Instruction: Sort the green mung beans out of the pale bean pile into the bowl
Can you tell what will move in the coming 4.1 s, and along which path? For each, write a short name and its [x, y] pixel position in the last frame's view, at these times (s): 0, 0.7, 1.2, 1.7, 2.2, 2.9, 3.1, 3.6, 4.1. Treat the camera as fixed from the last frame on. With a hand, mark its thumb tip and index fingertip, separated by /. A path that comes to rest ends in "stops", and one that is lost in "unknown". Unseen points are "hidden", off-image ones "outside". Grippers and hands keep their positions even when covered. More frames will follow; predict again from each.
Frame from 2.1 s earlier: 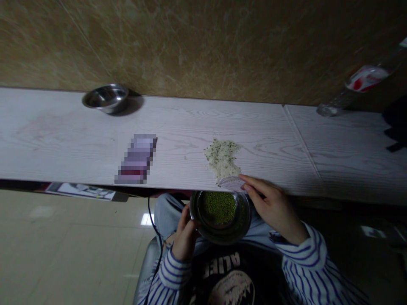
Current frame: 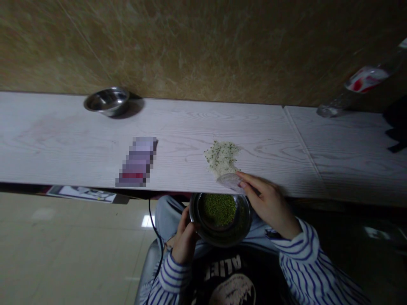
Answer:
clear plastic scraper: [230, 180] [256, 170] [248, 172] [247, 177] [258, 181] [255, 184] [251, 184] [249, 186] [248, 188]
right hand: [243, 182]/[231, 173] [267, 173]/[261, 164] [254, 177]/[250, 167] [258, 183]/[253, 172] [268, 188]/[265, 178] [266, 191]/[263, 181] [262, 190]/[258, 180] [260, 193]/[254, 183] [260, 196]/[253, 185]

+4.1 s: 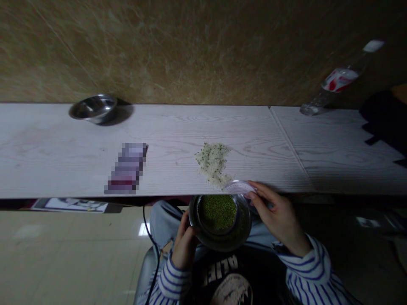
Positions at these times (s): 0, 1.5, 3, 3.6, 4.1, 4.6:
clear plastic scraper: [238, 187] [233, 188] [217, 172] [232, 151] [229, 137] [222, 146]
right hand: [250, 194]/[244, 184] [247, 193]/[239, 184] [229, 173]/[219, 168] [242, 153]/[238, 147] [233, 135]/[231, 133] [226, 145]/[223, 143]

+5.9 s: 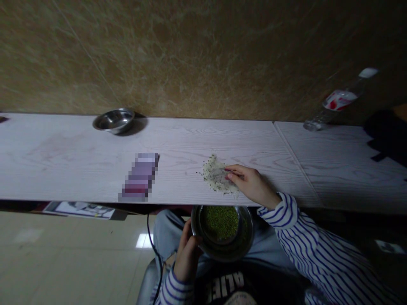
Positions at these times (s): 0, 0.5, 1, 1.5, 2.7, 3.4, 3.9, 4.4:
clear plastic scraper: [220, 175] [232, 181] [243, 189] [248, 192] [241, 195] [238, 194] [241, 194] [244, 193]
right hand: [228, 175]/[221, 170] [241, 182]/[234, 176] [253, 191]/[246, 185] [258, 193]/[251, 188] [255, 197]/[248, 191] [252, 196]/[245, 190] [254, 198]/[247, 192] [256, 195]/[250, 189]

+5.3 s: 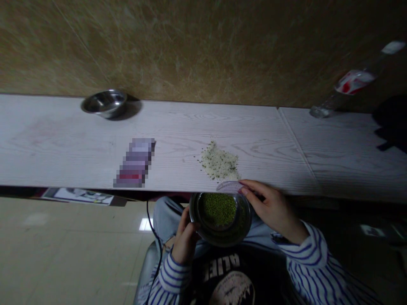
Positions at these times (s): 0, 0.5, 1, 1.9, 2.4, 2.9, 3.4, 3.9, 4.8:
steel bowl of green mung beans: [220, 219] [220, 218] [218, 217] [213, 216] [212, 216] [212, 216] [212, 216] [207, 216] [206, 215]
clear plastic scraper: [230, 187] [240, 182] [233, 181] [227, 177] [224, 177] [225, 180] [230, 179] [217, 184] [222, 164]
left hand: [199, 221]/[196, 204] [198, 222]/[195, 204] [196, 221]/[193, 205] [192, 219]/[188, 202] [191, 219]/[188, 202] [190, 219]/[188, 202] [191, 219]/[189, 202] [186, 220]/[183, 203] [185, 217]/[182, 203]
right hand: [244, 188]/[236, 182] [251, 185]/[245, 179] [244, 184]/[238, 178] [239, 180]/[232, 174] [236, 179]/[229, 173] [239, 181]/[231, 175] [243, 180]/[236, 174] [230, 185]/[221, 179] [234, 168]/[227, 162]

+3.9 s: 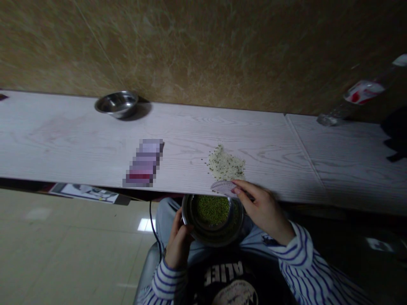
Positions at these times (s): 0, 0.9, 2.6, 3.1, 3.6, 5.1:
clear plastic scraper: [224, 187] [230, 168] [212, 140] [206, 149] [202, 173] [207, 176]
right hand: [237, 189]/[228, 183] [242, 172]/[234, 166] [222, 140]/[217, 139] [215, 145]/[210, 146] [211, 165]/[207, 168] [213, 185]/[207, 172]

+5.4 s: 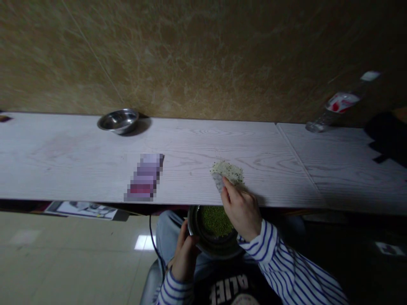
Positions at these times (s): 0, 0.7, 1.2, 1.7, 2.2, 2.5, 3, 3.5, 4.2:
clear plastic scraper: [219, 181] [232, 182] [224, 190] [245, 195] [241, 199] [240, 199] [241, 201] [241, 199] [238, 198]
right hand: [225, 189]/[218, 177] [243, 189]/[236, 182] [238, 197]/[228, 191] [260, 205]/[253, 199] [256, 209]/[249, 202] [257, 210]/[248, 203] [257, 213]/[247, 206] [257, 211]/[248, 204] [254, 207]/[245, 201]

